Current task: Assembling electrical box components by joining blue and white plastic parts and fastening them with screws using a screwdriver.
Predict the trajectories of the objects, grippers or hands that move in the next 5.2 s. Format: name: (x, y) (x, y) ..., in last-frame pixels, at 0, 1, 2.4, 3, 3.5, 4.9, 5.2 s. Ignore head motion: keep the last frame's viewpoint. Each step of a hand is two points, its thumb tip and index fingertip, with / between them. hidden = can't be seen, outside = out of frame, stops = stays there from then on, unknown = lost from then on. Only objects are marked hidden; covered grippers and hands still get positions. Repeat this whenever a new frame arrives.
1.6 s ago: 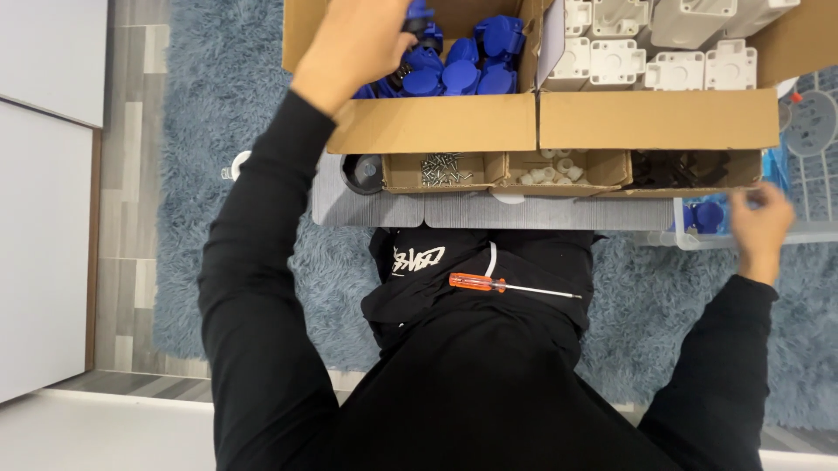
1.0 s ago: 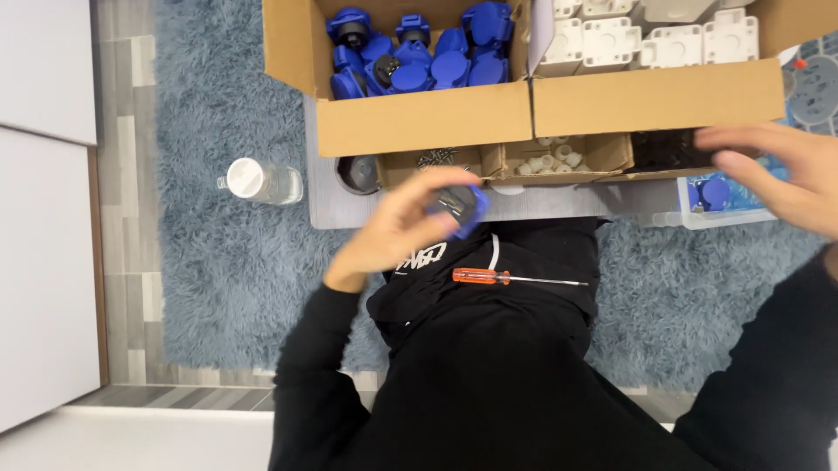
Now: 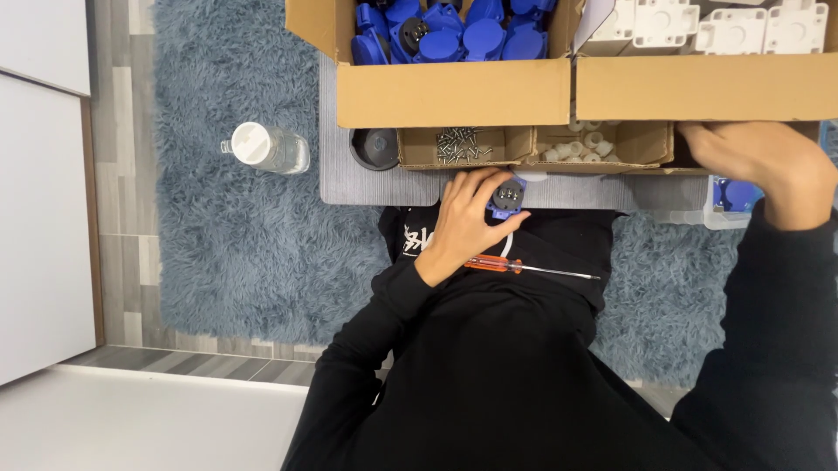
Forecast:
left hand: (524, 214)/(509, 173) (511, 230)/(490, 171) (500, 206)/(508, 208) (493, 197)/(503, 197) (495, 202)/(501, 199) (511, 221)/(500, 178) (511, 223)/(500, 180)
right hand: (695, 115)/(684, 97) (739, 174)/(751, 168) (527, 210)/(528, 205) (526, 197)/(525, 196) (519, 199)/(519, 195) (530, 192)/(527, 183) (529, 192)/(528, 188)

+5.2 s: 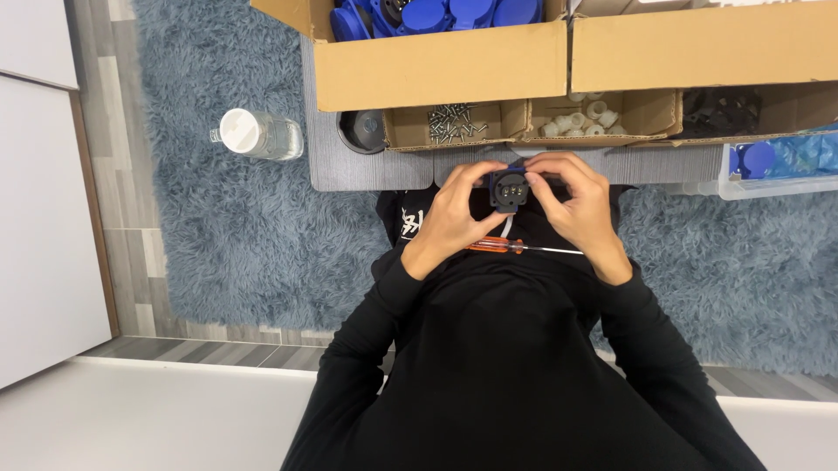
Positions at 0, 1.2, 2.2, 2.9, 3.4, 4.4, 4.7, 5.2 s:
blue socket with flip lid: (509, 187) (515, 196) (495, 202) (478, 202) (482, 199) (513, 215) (504, 225) (485, 216)
black square gasket: (509, 191) (515, 200) (495, 203) (478, 202) hidden hidden hidden hidden
white plastic box housing: hidden hidden outside (646, 158) (534, 200) (515, 212) (504, 198) (492, 188)
left hand: (512, 206)/(499, 161) (519, 217)/(502, 166) (493, 227)/(501, 173) (485, 241)/(472, 175) (489, 226)/(487, 182) (531, 254)/(524, 175) (520, 247)/(506, 170) (499, 232)/(490, 161)
right hand: (529, 172)/(528, 169) (532, 182)/(532, 174) outside (646, 199)/(678, 181) (530, 224)/(556, 171) (514, 232)/(536, 181) (513, 239)/(525, 198) (572, 127)/(602, 113)

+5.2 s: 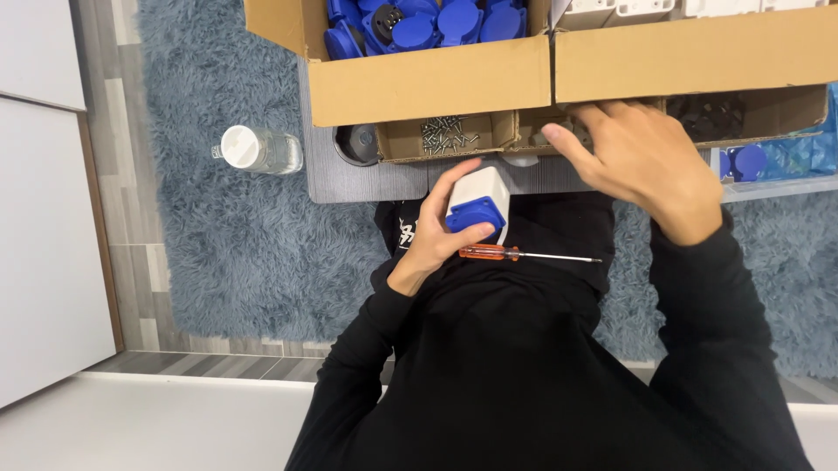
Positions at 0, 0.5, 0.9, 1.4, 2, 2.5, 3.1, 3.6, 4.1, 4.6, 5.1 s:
blue socket with flip lid: (475, 218) (476, 222) (470, 216) (456, 212) (463, 217) (471, 219) (500, 235) (479, 200) (489, 183) (487, 183) (489, 175)
white plastic box housing: (481, 191) (481, 188) (481, 187) (475, 191) (476, 197) (477, 197) (498, 208) (470, 185) (484, 181) (478, 184) (478, 176)
small white cable gland: hidden hidden hidden (539, 200) (510, 206) (512, 207) hidden hidden hidden hidden hidden
orange-handled screwdriver: (512, 254) (512, 254) (512, 254) (512, 254) (512, 254) (512, 254) (512, 254) (502, 253) (504, 259) (565, 269) (614, 207)
left hand: (489, 234)/(478, 164) (482, 236)/(467, 173) (477, 233)/(470, 168) (462, 215)/(472, 170) (474, 220)/(472, 177) (489, 227)/(480, 180) (522, 246)/(499, 189) (497, 218)/(468, 173) (506, 209)/(474, 157) (501, 205)/(465, 161) (500, 197)/(463, 157)
right hand: (555, 129)/(585, 115) (543, 117)/(605, 151) (562, 155)/(585, 113) (530, 206)/(532, 192) (514, 215)/(515, 199) (514, 209)/(512, 206) (531, 199)/(515, 203) (511, 264)/(516, 254) (486, 265)/(489, 249) (573, 278)/(576, 249) (695, 178)/(782, 197)

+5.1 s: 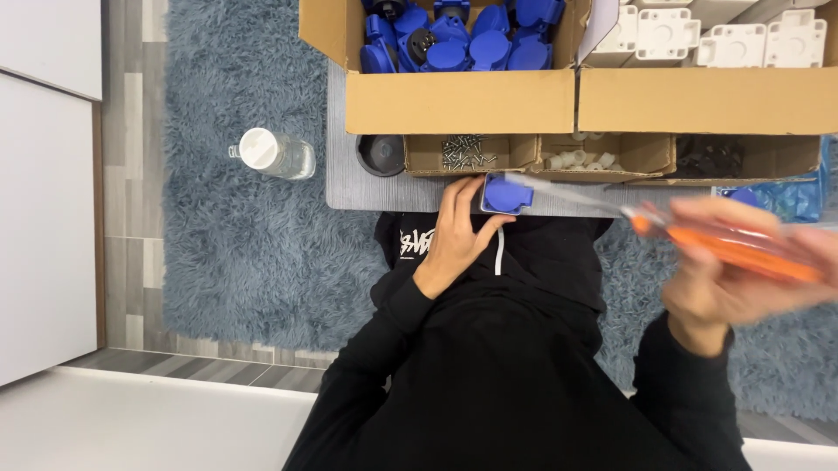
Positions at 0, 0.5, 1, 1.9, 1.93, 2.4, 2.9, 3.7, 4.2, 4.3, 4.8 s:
white plastic box housing: (499, 195) (505, 193) (508, 200) (508, 200) (508, 200) (508, 200) (515, 202) (515, 203) stops
orange-handled screwdriver: (661, 224) (576, 156) (616, 167) (672, 199) (671, 199) (674, 198) (624, 197) (597, 195) stops
small metal screw: hidden hidden (520, 138) (492, 179) (492, 180) (508, 198) (534, 211) hidden hidden hidden hidden
left hand: (512, 218)/(481, 177) (521, 216)/(485, 175) (504, 229)/(482, 188) (491, 186)/(493, 168) (490, 186)/(493, 170) (500, 205)/(509, 188) (522, 225)/(524, 193) (516, 216)/(522, 195) (519, 219)/(523, 197) stops
right hand: (705, 213)/(790, 235) (549, 162)/(604, 145) (623, 165)/(689, 165) (725, 207)/(808, 179) (726, 208)/(808, 179) (708, 215)/(765, 162) (611, 209)/(692, 159) (588, 209)/(631, 148) (562, 216)/(615, 151) (591, 218)/(607, 159) (588, 206)/(605, 155)

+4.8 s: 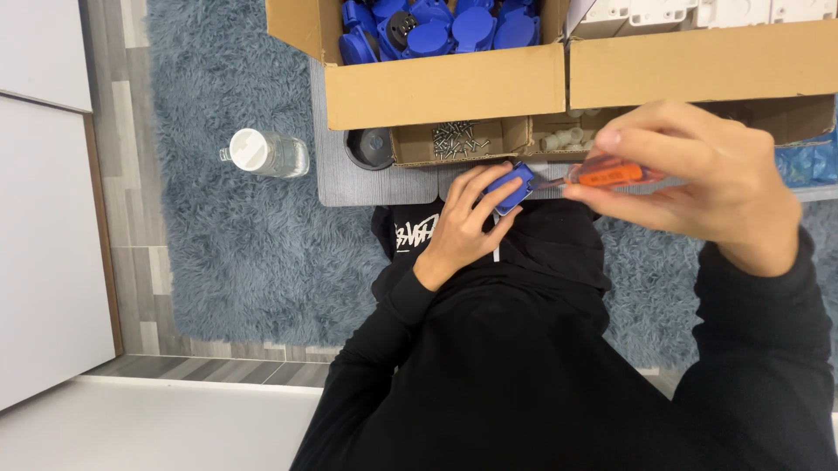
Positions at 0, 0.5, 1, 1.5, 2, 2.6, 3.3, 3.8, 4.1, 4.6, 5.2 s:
blue socket with flip lid: (511, 187) (510, 188) (508, 184) (511, 164) (510, 175) (514, 182) (513, 178) (513, 182) stops
orange-handled screwdriver: (589, 175) (581, 180) (574, 167) (592, 142) (587, 151) (578, 157) (579, 164) (572, 173) (577, 183) (597, 167) (585, 127)
left hand: (517, 208)/(517, 178) (515, 209)/(517, 179) (516, 204)/(518, 174) (521, 181)/(524, 150) (521, 191)/(523, 162) (520, 202)/(525, 171) (520, 200)/(523, 170) (519, 201)/(522, 173) (520, 200)/(522, 172) (521, 200)/(521, 174) (508, 207)/(521, 173)
right hand: (582, 186)/(595, 132) (592, 194)/(592, 140) (573, 170)/(582, 120) (613, 145)/(569, 94) (558, 149)/(575, 95) (588, 177)/(577, 122) (614, 178)/(577, 130) (557, 169)/(567, 139) (613, 202)/(572, 179) (585, 177)/(631, 119) (581, 144)/(605, 112)

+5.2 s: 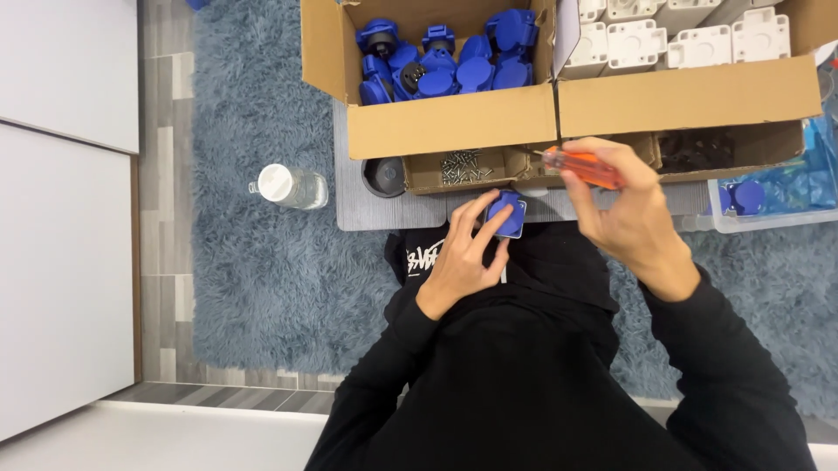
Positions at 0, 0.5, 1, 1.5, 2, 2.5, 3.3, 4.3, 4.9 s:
orange-handled screwdriver: (566, 161) (562, 156) (639, 177) (657, 201) (650, 206) (644, 208) (606, 150) (567, 151) (559, 159)
small metal screw: hidden hidden (506, 159) (487, 194) (485, 200) (485, 207) (523, 193) hidden hidden
left hand: (504, 235)/(513, 203) (527, 232)/(500, 208) (511, 227)/(489, 201) (494, 204)/(484, 183) (483, 206)/(483, 193) (481, 211)/(486, 199) (520, 227)/(499, 194) stops
right hand: (563, 176)/(581, 148) (540, 162)/(575, 140) (688, 177)/(745, 162) (724, 205)/(789, 179) (717, 209)/(778, 186) (706, 211)/(767, 179) (613, 145)/(661, 89) (532, 147)/(567, 89) (553, 170)/(546, 116)

